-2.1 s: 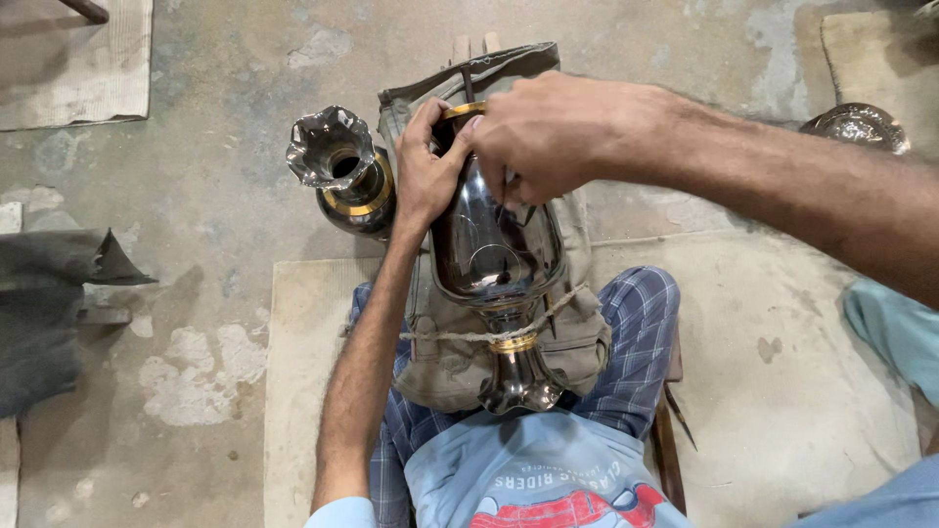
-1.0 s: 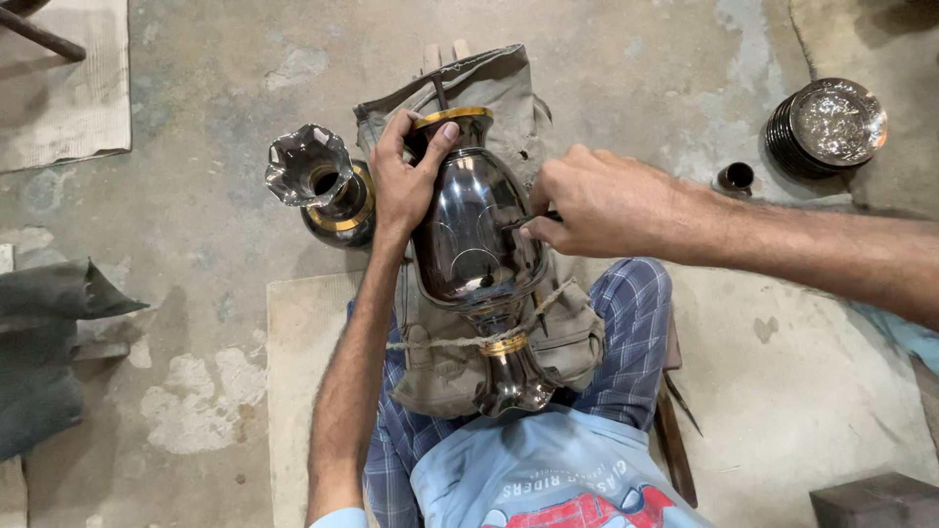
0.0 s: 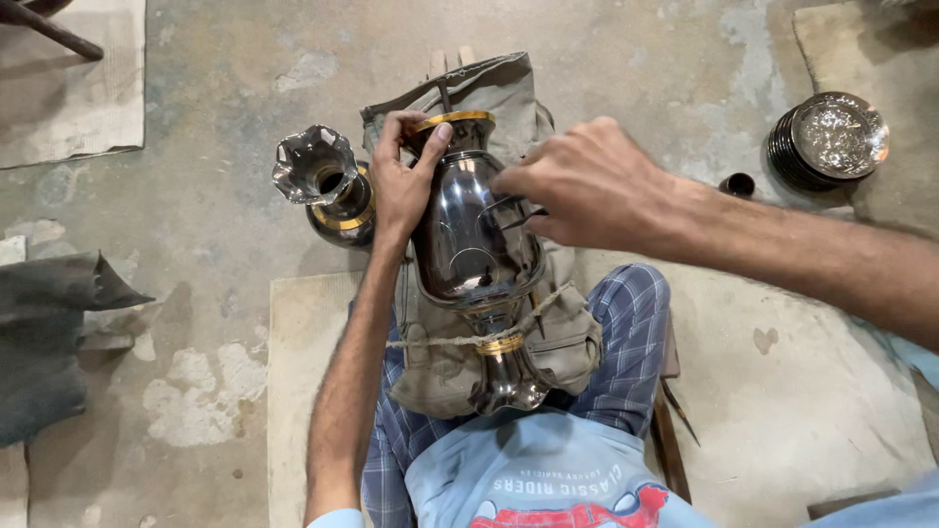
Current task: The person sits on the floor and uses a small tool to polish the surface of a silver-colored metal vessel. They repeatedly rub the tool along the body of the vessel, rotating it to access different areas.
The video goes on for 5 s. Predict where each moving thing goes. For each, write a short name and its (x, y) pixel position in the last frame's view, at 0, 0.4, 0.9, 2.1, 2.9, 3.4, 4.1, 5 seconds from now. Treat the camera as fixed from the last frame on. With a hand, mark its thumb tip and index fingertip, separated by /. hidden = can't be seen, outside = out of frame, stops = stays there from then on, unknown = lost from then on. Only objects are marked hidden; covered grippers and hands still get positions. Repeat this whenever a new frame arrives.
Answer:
black two-pronged divider tool: (514, 211) (597, 181) (565, 207) (567, 191) (491, 216) (491, 216) hidden hidden
left hand: (446, 128)/(425, 122) (414, 218)/(403, 189) (400, 225)/(411, 195) (402, 201)/(404, 185) (479, 232)/(484, 201) (477, 234)/(485, 202) (466, 231)/(469, 203) (496, 235)/(498, 210)
right hand: (533, 191)/(514, 181) (593, 158)/(575, 148) (570, 197)/(550, 179) (573, 192)/(555, 173) (500, 213)/(482, 199) (499, 218)/(480, 203) (499, 244)/(493, 238) (534, 247)/(506, 242)

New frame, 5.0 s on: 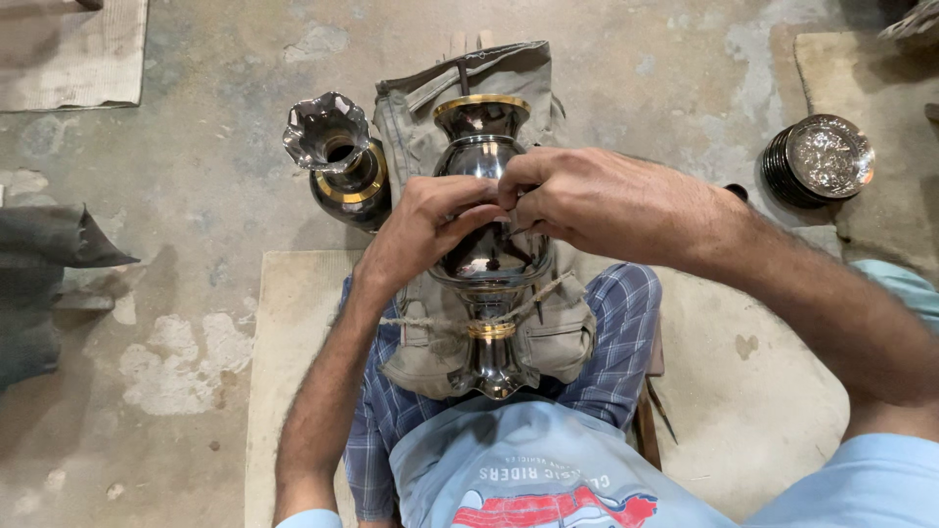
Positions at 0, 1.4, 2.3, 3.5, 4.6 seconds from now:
left hand: (502, 219)/(505, 194) (497, 213)/(499, 189) (481, 213)/(482, 207) (495, 230)/(489, 212) (481, 125)/(470, 101)
right hand: (541, 231)/(513, 225) (527, 219)/(522, 214) (394, 185)/(369, 126) (474, 170)/(481, 166) (474, 255)/(470, 247)

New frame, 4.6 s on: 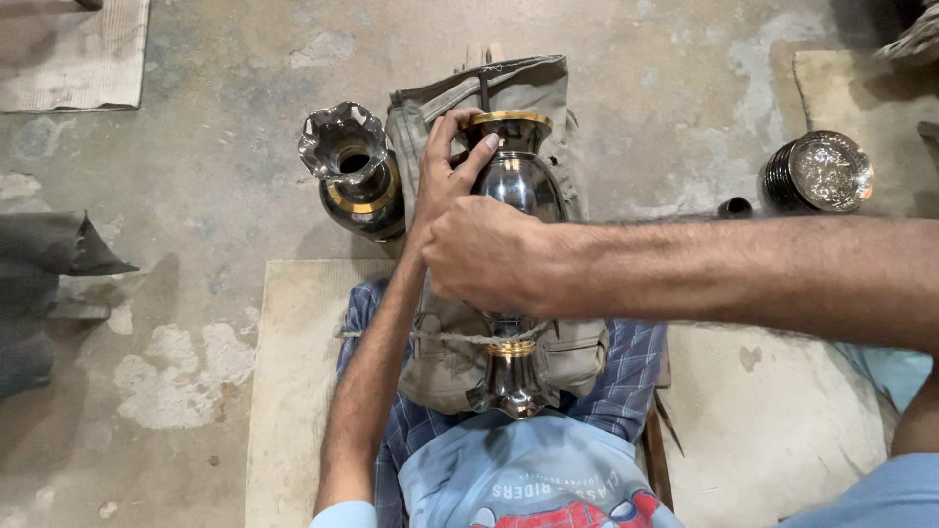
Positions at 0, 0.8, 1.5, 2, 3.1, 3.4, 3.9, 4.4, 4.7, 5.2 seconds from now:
black two-pronged divider tool: hidden hidden hidden hidden (589, 202) (551, 214) (594, 198) (550, 214) (548, 215) (541, 220)
left hand: (495, 137)/(484, 112) (486, 138)/(479, 113) (488, 134)/(478, 116) (484, 134)/(472, 115) (436, 213)/(438, 183) (424, 220)/(433, 197) (465, 205)/(468, 183) (524, 234)/(532, 207) (522, 235)/(527, 208) (513, 235)/(521, 205)
right hand: (489, 267)/(484, 260) (536, 179)/(537, 170) (554, 204)/(551, 187) (543, 203)/(553, 191) (598, 182)/(583, 163) (564, 202)/(556, 178) (600, 202)/(586, 174) (563, 219)/(541, 200) (560, 219)/(539, 202) (559, 226)/(537, 208)

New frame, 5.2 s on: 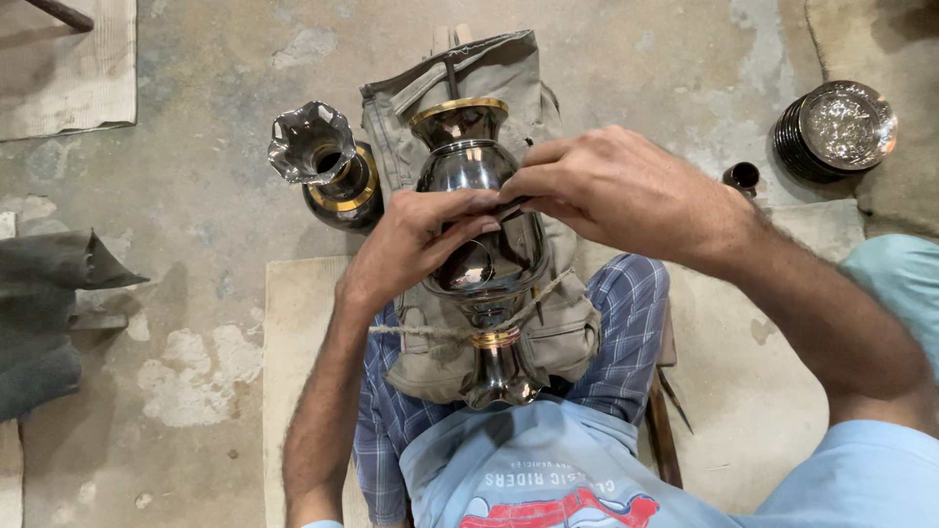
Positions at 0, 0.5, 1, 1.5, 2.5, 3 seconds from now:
black two-pronged divider tool: (514, 207) (522, 204) (530, 202) (530, 203) (544, 210) hidden
left hand: (489, 223)/(496, 192) (468, 212)/(478, 182) (513, 224)/(519, 193) (511, 222)/(520, 192) (508, 217)/(516, 187) (491, 217)/(496, 200)
right hand: (532, 211)/(509, 194) (531, 238)/(516, 236) (555, 233)/(543, 230) (550, 237)/(542, 231) (549, 230)/(528, 209) (494, 202)/(501, 168)

